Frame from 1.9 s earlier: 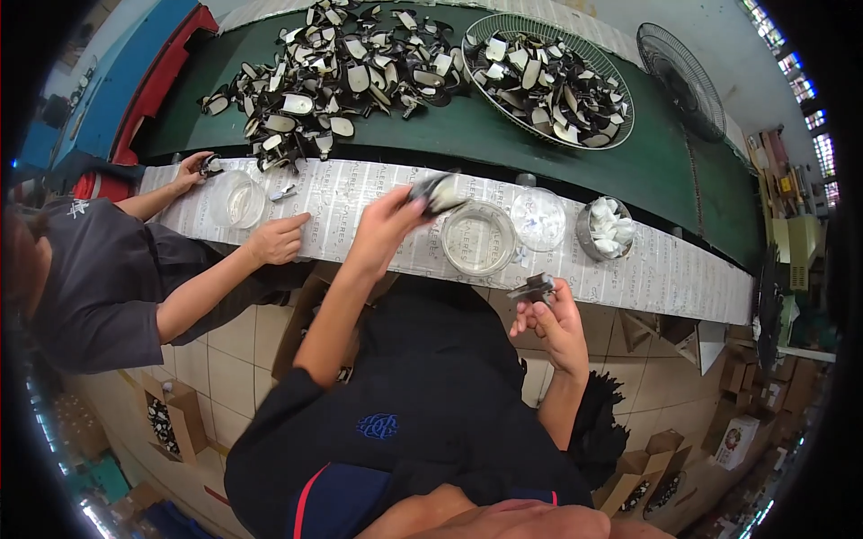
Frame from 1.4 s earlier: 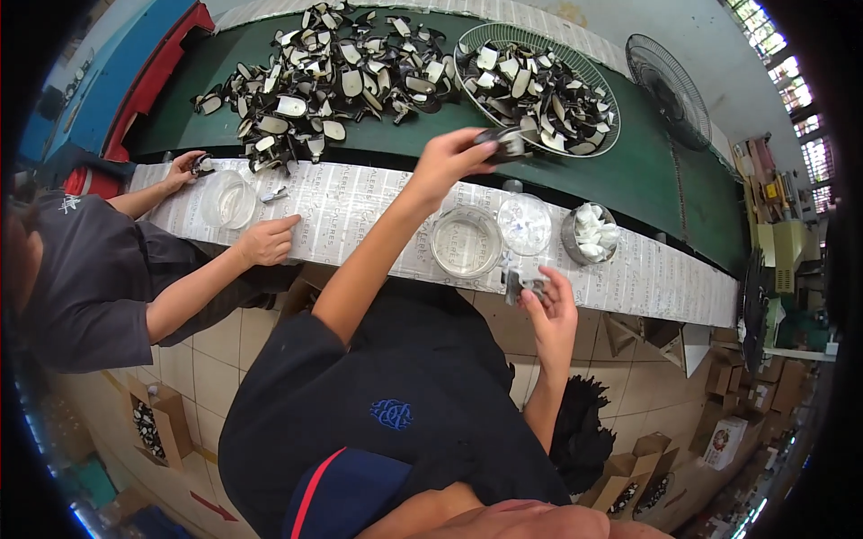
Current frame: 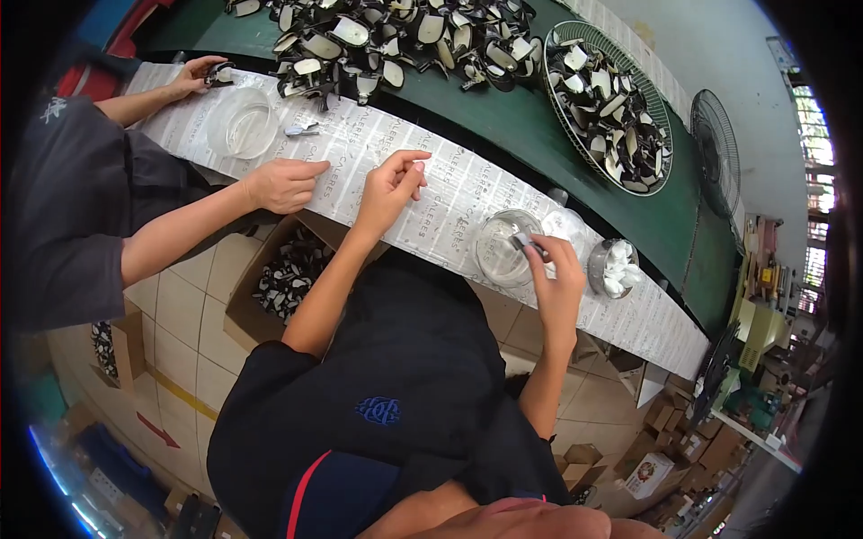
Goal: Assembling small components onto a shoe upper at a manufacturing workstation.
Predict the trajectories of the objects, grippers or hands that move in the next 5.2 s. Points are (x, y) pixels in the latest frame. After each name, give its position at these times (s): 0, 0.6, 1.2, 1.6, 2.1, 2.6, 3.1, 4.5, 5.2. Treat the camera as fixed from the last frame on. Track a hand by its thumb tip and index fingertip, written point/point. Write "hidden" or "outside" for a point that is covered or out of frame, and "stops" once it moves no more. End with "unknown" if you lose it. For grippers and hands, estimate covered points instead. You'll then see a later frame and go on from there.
small dark gray hand tool: (527, 244) (550, 282) (548, 280) (569, 274) (541, 274) (539, 263) (518, 280) (525, 278) (530, 264)
black and white shoe piece: (392, 74) (391, 68) (417, 131) (435, 201) (418, 207) (440, 242) (481, 252) (488, 256) (491, 260)
left hand: (419, 166)/(428, 159) (399, 73)/(373, 61) (416, 143)/(412, 133) (425, 230)/(418, 199) (412, 210)/(415, 190) (424, 251)/(429, 222) (471, 259)/(468, 243) (476, 261)/(473, 249) (479, 264)/(474, 249)
right hand: (530, 251)/(536, 239) (555, 282)/(562, 272) (552, 288)/(560, 276) (571, 280)/(581, 268) (555, 277)/(562, 260) (556, 273)/(560, 255) (523, 293)/(536, 276) (528, 291)/(541, 274) (524, 279)/(537, 262)

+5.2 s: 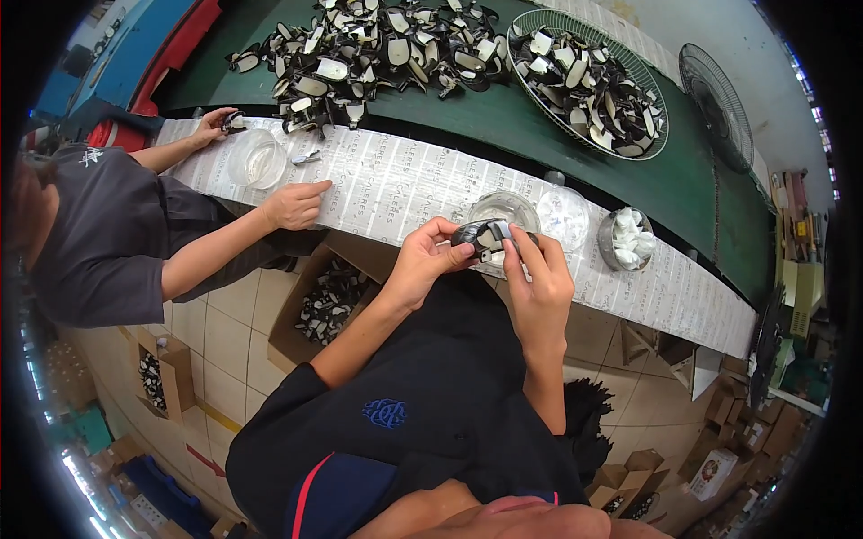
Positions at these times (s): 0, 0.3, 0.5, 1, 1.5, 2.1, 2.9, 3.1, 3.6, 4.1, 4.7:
small dark gray hand tool: (510, 233) (523, 233) (507, 243) (498, 244) (508, 242) (537, 236) (576, 263) (575, 264) (578, 270) stops
black and white shoe piece: (479, 240) (485, 239) (479, 234) (477, 233) (475, 231) (477, 234) (487, 261) (492, 265) (495, 293) (501, 304) (495, 307)
right hand: (508, 249)/(516, 229) (524, 244)/(533, 228) (517, 252)/(524, 235) (500, 252)/(507, 236) (511, 251)/(521, 235) (543, 244)/(552, 230) (595, 259)/(588, 251) (599, 259)/(589, 252) (604, 264)/(590, 259) stops

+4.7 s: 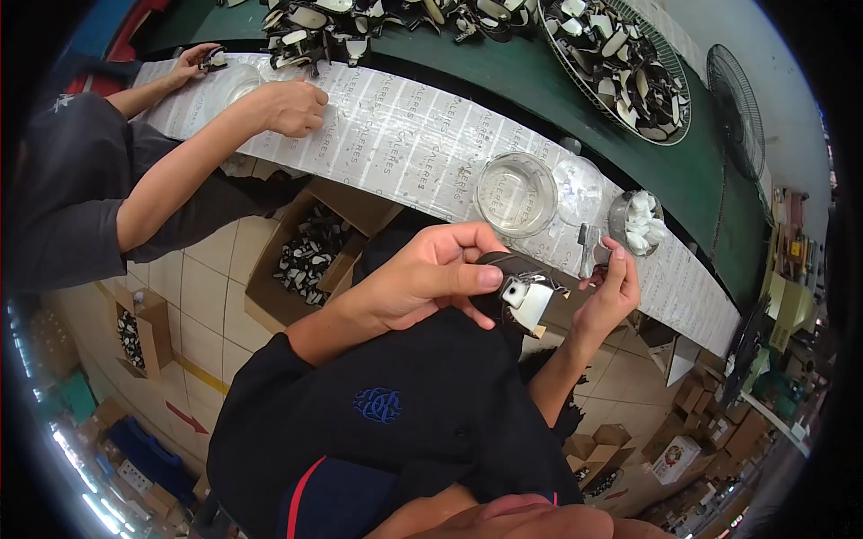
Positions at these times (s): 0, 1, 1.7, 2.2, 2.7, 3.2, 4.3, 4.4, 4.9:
small dark gray hand tool: (592, 251) (576, 232) (533, 219) (530, 220) (559, 228) (551, 216) (550, 223) (551, 226) (530, 227)
black and white shoe piece: (519, 292) (466, 186) (491, 202) (493, 202) (500, 200) (492, 198) (489, 199) stops
left hand: (495, 271)/(504, 267) (462, 200)/(457, 186) (478, 198)/(476, 194) (478, 194)/(478, 193) (485, 194)/(482, 194) (475, 192)/(473, 191) stops
right hand: (621, 250)/(605, 241) (600, 235)/(596, 223) (533, 227)/(544, 217) (530, 222)/(540, 214) (567, 221)/(574, 212) (554, 213)/(575, 196) (548, 216)/(554, 213) (544, 219)/(556, 214) (515, 226)/(535, 210)

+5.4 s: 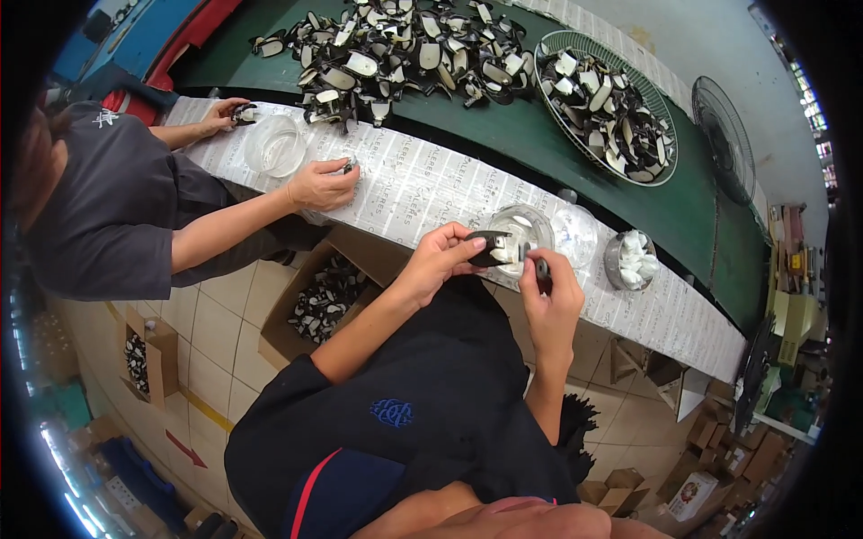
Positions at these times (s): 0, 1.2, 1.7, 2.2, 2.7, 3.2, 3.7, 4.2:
small dark gray hand tool: (534, 264) (586, 302) (573, 292) (577, 295) (597, 306) (587, 289) (577, 281) (582, 303)
black and white shoe piece: (492, 248) (507, 92) (511, 115) (515, 117) (588, 49) hidden hidden hidden
black and white shoe piece: hidden hidden (447, 108) (447, 108) (447, 108) (442, 100) (433, 124) (485, 236)
left hand: (478, 237)/(478, 239) (501, 75)/(497, 75) (432, 68)/(423, 39) (510, 123)/(506, 100) (584, 58)/(577, 39) (468, 122)/(450, 97) (425, 132)/(432, 129) (465, 243)/(481, 226)
right hand: (529, 261)/(537, 252) (587, 294)/(590, 293) (571, 287)/(575, 284) (575, 290)/(580, 287) (597, 299)/(599, 297) (588, 283)/(590, 281) (581, 275)/(581, 266) (596, 307)/(591, 290)

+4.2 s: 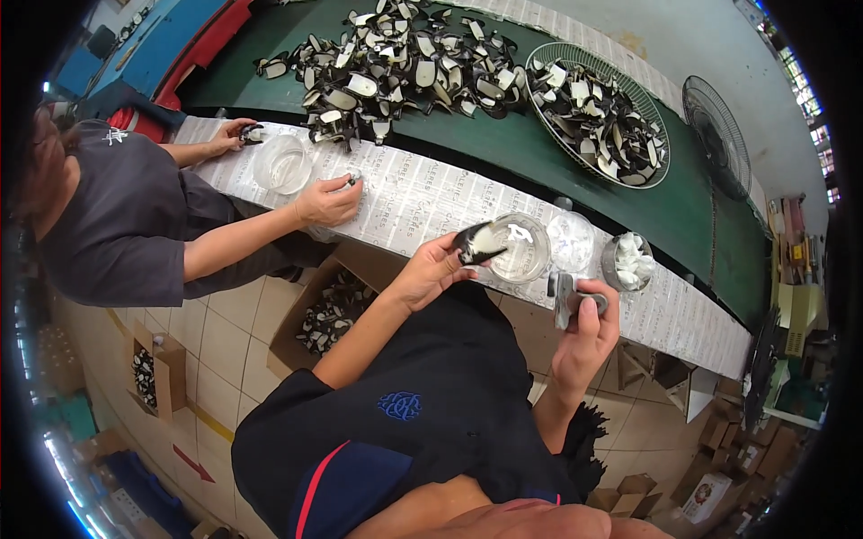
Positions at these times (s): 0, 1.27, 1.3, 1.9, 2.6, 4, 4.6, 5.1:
small dark gray hand tool: (576, 300) (513, 289) (513, 289) (524, 282) (507, 284) (520, 283) (518, 277) (543, 276)
black and white shoe piece: (483, 243) (497, 268) stops
left hand: (464, 250)/(478, 233) (489, 275)/(496, 264) (489, 274)/(496, 264) (489, 275)/(495, 263) (490, 278)/(497, 264) (488, 270)/(495, 265) stops
right hand: (589, 303)/(585, 287) (512, 293)/(519, 277) (511, 294)/(519, 277) (520, 296)/(527, 278) (511, 290)/(515, 274) (519, 287)/(524, 272) (519, 285)/(525, 270) (541, 282)/(547, 267)

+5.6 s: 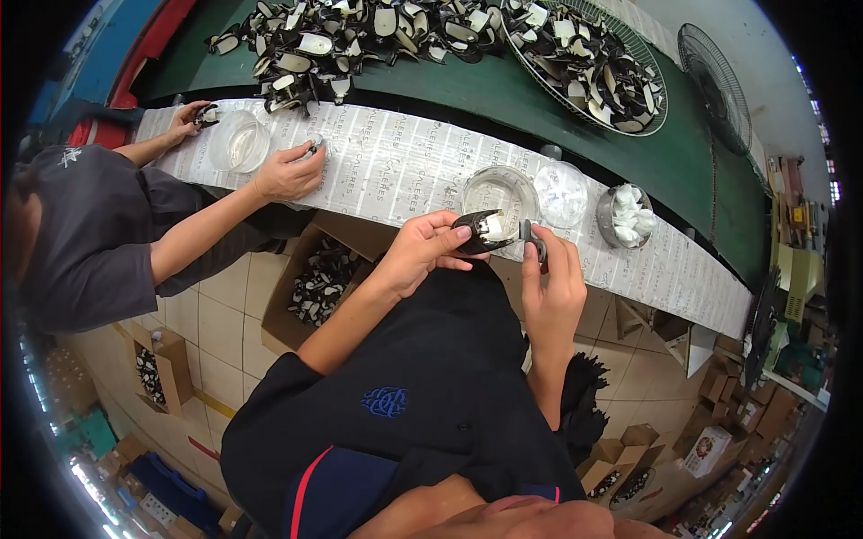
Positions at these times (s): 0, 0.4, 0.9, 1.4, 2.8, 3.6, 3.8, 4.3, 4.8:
small dark gray hand tool: (533, 240) (530, 240) (529, 235) (530, 240) (512, 240) (514, 242) (520, 241) (548, 275) (573, 275)
black and white shoe piece: (481, 230) (477, 232) (473, 227) (476, 231) (409, 176) (411, 178) (425, 193) (464, 251) (468, 255)
left hand: (465, 228)/(475, 229) (463, 228)/(473, 226) (460, 223)/(467, 225) (463, 230)/(471, 230) (400, 180)/(407, 172) (402, 182)/(407, 174) (409, 201)/(416, 189) (439, 257)/(449, 248) (435, 246)/(447, 253)
right hand: (531, 248)/(538, 232) (533, 243)/(535, 225) (532, 238)/(535, 218) (534, 243)/(537, 224) (514, 245)/(516, 232) (510, 248)/(524, 229) (519, 249)/(532, 232) (548, 281)/(562, 260) (583, 274)/(596, 254)

